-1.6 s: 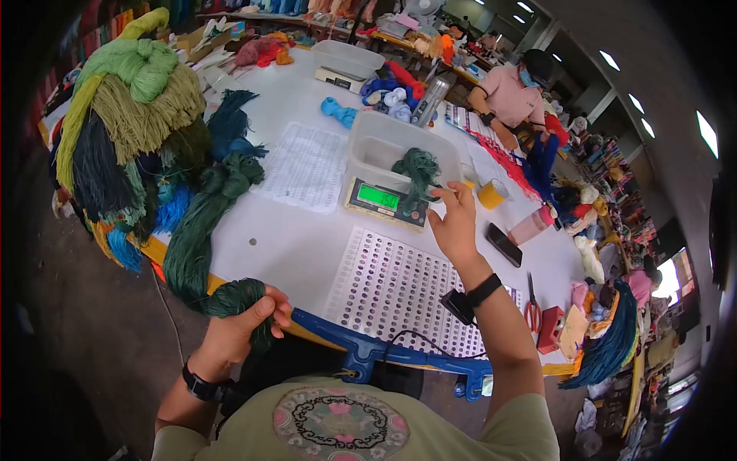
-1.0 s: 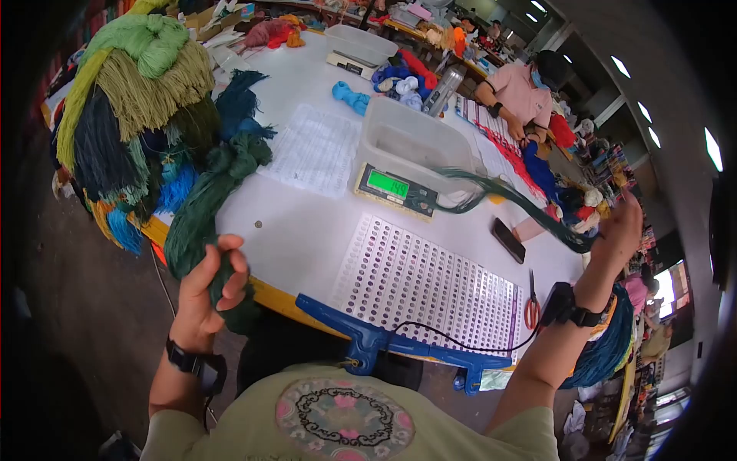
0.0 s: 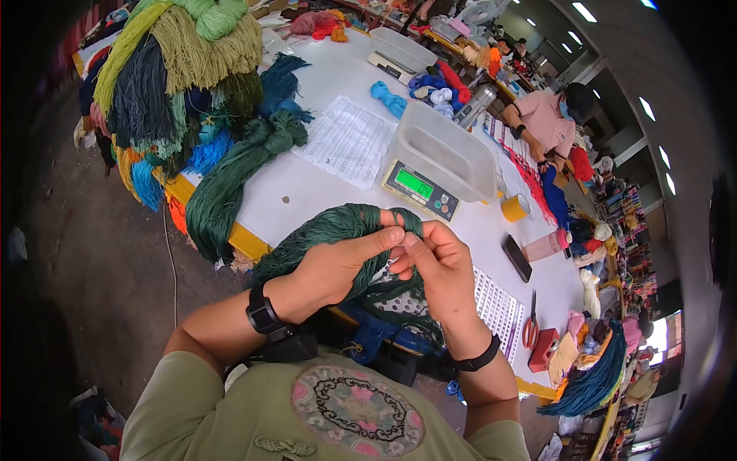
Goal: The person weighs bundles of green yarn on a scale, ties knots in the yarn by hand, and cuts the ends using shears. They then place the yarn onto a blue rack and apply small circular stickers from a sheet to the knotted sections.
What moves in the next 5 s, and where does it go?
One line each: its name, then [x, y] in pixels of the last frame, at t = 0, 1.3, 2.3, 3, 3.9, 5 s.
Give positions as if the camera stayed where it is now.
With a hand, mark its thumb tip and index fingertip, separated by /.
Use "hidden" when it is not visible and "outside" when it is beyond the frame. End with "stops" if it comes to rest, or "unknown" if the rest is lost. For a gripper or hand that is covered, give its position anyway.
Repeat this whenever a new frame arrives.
small dark green yarn bundle: [407, 226] [414, 228] [414, 228] [416, 230] [396, 285] [397, 231]
left hand: [393, 227]/[403, 227] [398, 227]/[409, 226] [393, 231]/[401, 228] [392, 226]/[404, 233] [327, 184]/[368, 209] [365, 217]/[390, 228]
right hand: [410, 235]/[404, 239] [418, 232]/[408, 236] [411, 235]/[406, 232] [419, 233]/[413, 232] [407, 238]/[408, 232] [399, 240]/[387, 233]

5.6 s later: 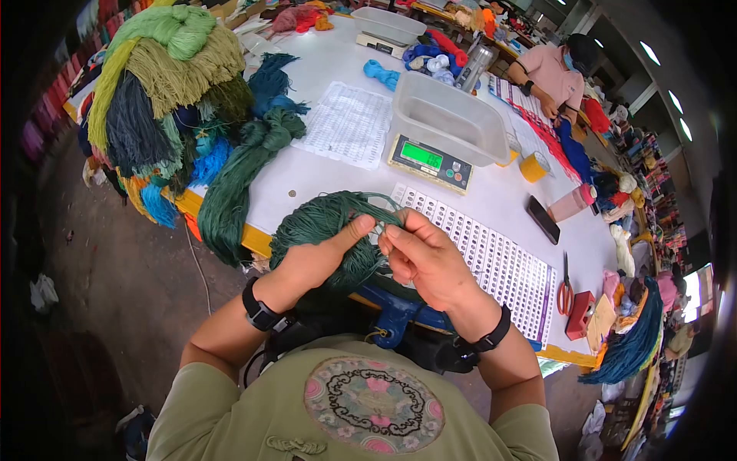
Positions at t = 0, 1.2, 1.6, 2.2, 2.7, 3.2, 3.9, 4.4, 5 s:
large dark green yarn hank: [328, 228] [156, 253] [246, 231] [265, 228] [262, 245] [256, 265] [355, 224] [326, 218] [328, 213]
small dark green yarn bundle: [389, 214] [483, 254] [522, 93] [452, 117] [458, 125] [458, 125] [469, 173] [467, 242] [472, 244]
left hand: [368, 218]/[375, 214] [117, 216]/[128, 214] [292, 212]/[297, 233] [304, 216]/[304, 236] [265, 226]/[282, 253] [276, 254]/[285, 270] [333, 182]/[382, 184] [334, 186]/[401, 186] [372, 214]/[384, 196]
right hand: [393, 228]/[387, 230] [583, 202]/[575, 207] unknown

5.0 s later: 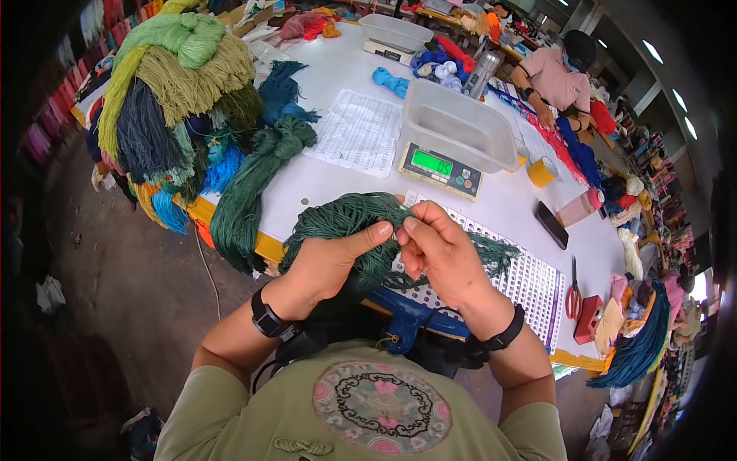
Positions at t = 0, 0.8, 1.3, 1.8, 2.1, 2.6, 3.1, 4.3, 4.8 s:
large dark green yarn hank: [343, 222] [344, 222] [337, 253] [181, 266] [157, 269] [285, 239] [288, 242] [283, 245] [361, 221]
small dark green yarn bundle: [484, 251] [487, 253] [408, 255] [478, 270] [478, 267] [531, 65] [463, 128] [493, 142] [430, 190]
left hand: [387, 223]/[398, 206] [397, 236]/[401, 207] [351, 270]/[381, 263] [69, 229]/[74, 220] [111, 240]/[124, 222] [314, 226]/[321, 241] [325, 233]/[329, 248] [310, 235]/[317, 244] [406, 213]/[426, 212]
right hand: [410, 220]/[405, 227] [410, 226]/[405, 221] [439, 227]/[434, 237] [571, 250]/[571, 258] [599, 208]/[590, 212] unknown

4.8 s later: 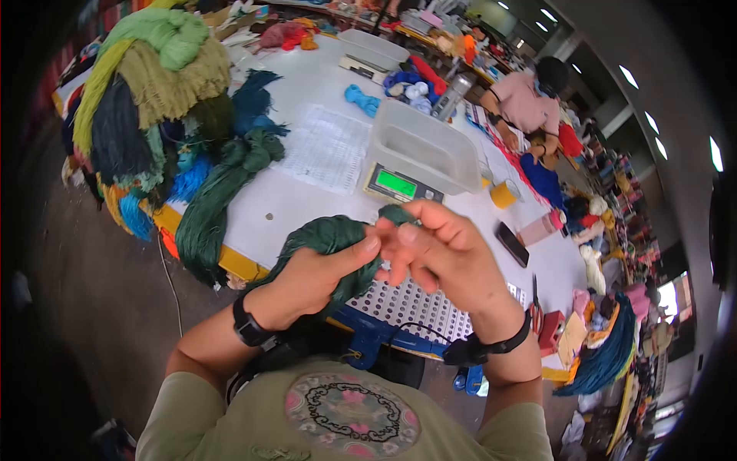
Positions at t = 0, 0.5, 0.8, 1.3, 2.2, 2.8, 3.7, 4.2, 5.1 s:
large dark green yarn hank: [328, 242] [311, 241] [313, 239] [318, 259] [318, 264] [327, 262] [320, 257] [217, 265] [171, 270]
small dark green yarn bundle: [397, 216] [388, 225] [393, 227] [407, 259] [363, 239] [366, 236] [369, 242] [397, 281] [495, 162]
left hand: [373, 236]/[391, 235] [364, 230]/[378, 226] [366, 228]/[377, 224] [316, 214]/[330, 232] [327, 223]/[377, 226] [327, 212]/[375, 230] [350, 231]/[375, 235] [137, 202]/[141, 220] [148, 231]/[167, 248]
right hand: [407, 227]/[386, 225] [391, 232]/[384, 234] [398, 226]/[390, 228] [455, 200]/[446, 205] [357, 258]/[358, 257] [371, 245]/[358, 234] [359, 254]/[352, 243] [455, 265]/[454, 269] [618, 81]/[607, 76]

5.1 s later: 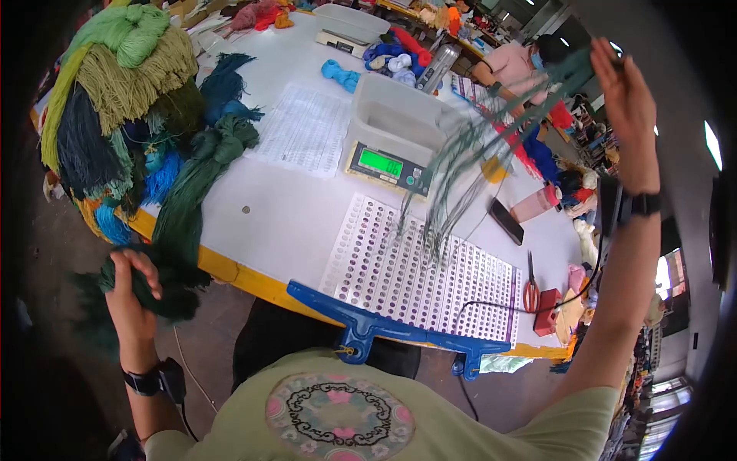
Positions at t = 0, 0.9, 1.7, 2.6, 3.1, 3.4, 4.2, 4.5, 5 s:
large dark green yarn hank: [144, 288] [186, 299] [211, 303] [249, 258] [230, 249] [211, 278] [176, 334] [173, 326] [185, 318]
small dark green yarn bundle: [489, 138] [422, 138] stops
left hand: [115, 250]/[137, 264] [166, 294]/[215, 294] [223, 286]/[249, 301] [247, 220]/[297, 214] [253, 227]/[283, 218] [188, 238]/[203, 262] [135, 319]/[139, 326] [139, 304]/[145, 314] [148, 301]/[154, 314]
right hand: [626, 58]/[614, 52] [430, 190]/[432, 171] [428, 183]/[430, 161] [300, 243]/[294, 242] [282, 246]/[274, 236] [291, 240]/[290, 249] [537, 14]/[531, 18] [427, 169]/[429, 159] [426, 181]/[430, 163]

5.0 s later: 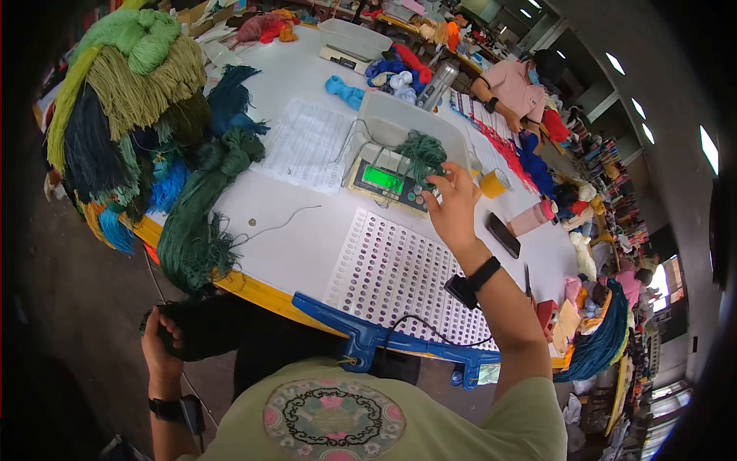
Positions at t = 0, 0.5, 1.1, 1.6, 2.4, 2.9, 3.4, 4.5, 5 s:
large dark green yarn hank: [190, 326] [195, 331] [311, 267] [296, 260] [303, 266] [306, 276] [300, 277] [300, 264] [164, 295]
small dark green yarn bundle: [421, 154] [493, 174] [377, 242] [370, 237] [386, 255] [348, 272] [357, 253] [353, 239] [419, 278]
left hand: [153, 308]/[159, 322] [182, 300]/[191, 320] [349, 260]/[366, 249] [345, 252]/[357, 244] [341, 262]/[348, 247] [288, 232]/[319, 242] [322, 252]/[358, 241] [327, 245]/[341, 231] [42, 243]/[47, 236]
right hand: [428, 197]/[431, 180] [574, 177]/[569, 172] [379, 265]/[367, 261] [373, 255]/[367, 258] [409, 229]/[397, 232] [351, 287]/[349, 293] [341, 277]/[347, 271] [363, 260]/[356, 259] [501, 250]/[501, 259]

